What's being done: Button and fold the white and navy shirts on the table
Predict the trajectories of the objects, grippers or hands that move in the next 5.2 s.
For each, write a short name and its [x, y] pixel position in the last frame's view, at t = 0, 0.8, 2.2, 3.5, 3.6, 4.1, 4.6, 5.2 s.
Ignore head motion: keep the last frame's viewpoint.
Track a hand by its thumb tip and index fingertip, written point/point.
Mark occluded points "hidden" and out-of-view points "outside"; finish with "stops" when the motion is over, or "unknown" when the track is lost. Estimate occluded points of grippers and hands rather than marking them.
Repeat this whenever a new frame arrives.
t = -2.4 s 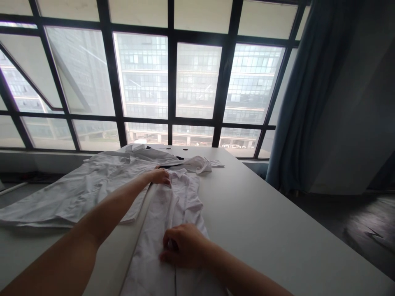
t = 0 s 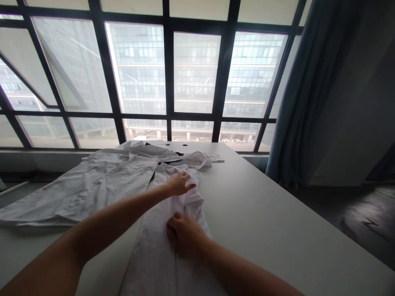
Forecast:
white button-up shirt: [172, 218] [172, 223] [185, 208] [173, 230] [174, 226] [175, 218] [177, 219] [176, 207]
left hand: [193, 185]/[190, 178] [183, 191]/[187, 183] [189, 163]/[189, 166] [171, 196]/[175, 192] [170, 193]/[174, 192] [172, 191]/[173, 189] [170, 183]/[167, 176] [164, 167]/[162, 167]
right hand: [170, 229]/[168, 231] [166, 232]/[169, 225] [160, 241]/[166, 234] [172, 203]/[169, 194] [174, 196]/[171, 190] [176, 190]/[176, 192] [177, 185]/[180, 179] [186, 169]/[188, 166]

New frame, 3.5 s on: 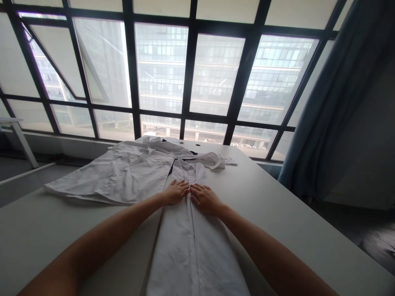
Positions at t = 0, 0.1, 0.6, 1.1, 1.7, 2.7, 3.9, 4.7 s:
white button-up shirt: [190, 220] [191, 217] [191, 211] [191, 211] [190, 202] [190, 202] [194, 208] [191, 221]
left hand: [189, 190]/[191, 187] [188, 187]/[191, 187] [189, 185]/[190, 184] [187, 178]/[183, 172] [181, 163]/[178, 163] [190, 194]/[190, 186] [170, 219]/[175, 219] [175, 189]/[172, 194]
right hand: [191, 196]/[188, 188] [192, 190]/[189, 184] [193, 185]/[193, 187] [193, 181]/[196, 176] [201, 168]/[203, 165] [192, 190]/[193, 182] [211, 219]/[209, 217] [208, 198]/[215, 206]

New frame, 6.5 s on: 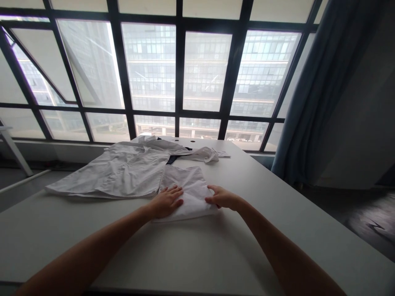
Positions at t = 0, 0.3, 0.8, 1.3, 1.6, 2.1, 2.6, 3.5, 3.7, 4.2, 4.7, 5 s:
white button-up shirt: [187, 193] [187, 195] [184, 195] [184, 216] [187, 212] [177, 211] [175, 212] [198, 195] [218, 190] [251, 181] [273, 184] [271, 182]
left hand: [183, 201]/[185, 193] [186, 204]/[187, 193] [180, 200]/[179, 190] [178, 196]/[185, 194] [190, 220]/[194, 203] [190, 220]/[193, 204] [178, 207]/[182, 200] [180, 211]/[184, 207] [174, 207]/[178, 206] [174, 207]/[178, 205] [160, 192]/[160, 186] [154, 185]/[154, 187]
right hand: [203, 201]/[204, 189] [204, 200]/[204, 186] [191, 193]/[195, 184] [192, 198]/[197, 198] [200, 194]/[200, 186] [182, 191]/[180, 184] [193, 178]/[194, 172] [188, 198]/[190, 189] [211, 190]/[211, 183] [234, 185]/[235, 180] [256, 183]/[258, 182] [248, 179]/[251, 178]

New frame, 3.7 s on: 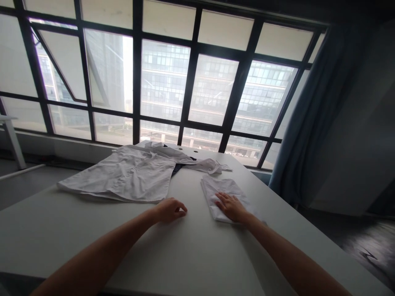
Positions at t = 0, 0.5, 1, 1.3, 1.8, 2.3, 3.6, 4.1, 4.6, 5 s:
white button-up shirt: [230, 201] [257, 196] [276, 200] stops
white button-up shirt: [128, 174] [128, 174] [128, 174] [128, 172] [147, 208] [163, 208] [192, 216] [184, 210] stops
left hand: [184, 213]/[188, 213] [185, 214]/[187, 212] [170, 198]/[169, 192] [165, 190]/[164, 192] [203, 227]/[196, 226] [169, 192]/[168, 194] [204, 218]/[190, 226] [165, 178]/[162, 173] [167, 174]/[160, 177] [160, 179]/[159, 179]
right hand: [217, 201]/[217, 194] [238, 198]/[238, 193] [258, 198]/[259, 197] [252, 193]/[254, 193] [231, 197]/[229, 193] [202, 175]/[202, 168] [247, 176]/[248, 175] [227, 179]/[227, 176] [259, 167]/[260, 166] [210, 181]/[210, 180]

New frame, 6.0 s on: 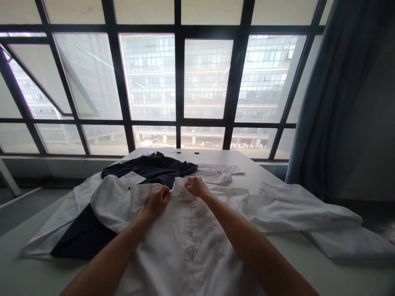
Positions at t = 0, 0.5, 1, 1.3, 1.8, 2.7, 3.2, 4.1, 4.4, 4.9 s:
white button-up shirt: [188, 237] [188, 241] [190, 242] [190, 243] [191, 243] [191, 246] [191, 247] [191, 239] stops
left hand: [170, 192]/[169, 194] [177, 192]/[175, 195] [177, 192]/[177, 193] [178, 190]/[176, 193] [178, 194]/[177, 194] [182, 192]/[181, 190] [191, 205]/[190, 206] [190, 206]/[188, 207] [190, 206]/[187, 207] [186, 200]/[184, 198]
right hand: [186, 184]/[186, 181] [175, 208]/[177, 207] [180, 207]/[181, 191] [191, 187]/[198, 186] [198, 183]/[202, 189] [204, 190]/[202, 183] [203, 190]/[199, 178] [207, 183]/[201, 184] [206, 192]/[196, 190] [209, 187]/[207, 184]

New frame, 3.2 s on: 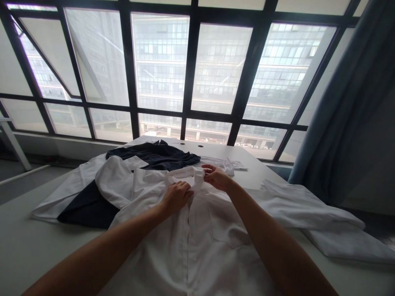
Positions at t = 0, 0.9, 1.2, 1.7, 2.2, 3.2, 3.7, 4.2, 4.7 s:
left hand: [192, 191]/[190, 193] [190, 193]/[188, 194] [190, 193]/[187, 193] [187, 186]/[184, 185] [174, 179]/[175, 177] [153, 170]/[153, 168] [158, 166]/[156, 161] [186, 196]/[187, 199] [191, 198]/[188, 200]
right hand: [205, 179]/[202, 167] [209, 173]/[203, 174] [208, 182]/[198, 178] [211, 177]/[209, 174] [208, 173]/[213, 171] [231, 179]/[231, 178] [229, 165]/[230, 160] [187, 201]/[194, 204] [191, 196]/[193, 197]

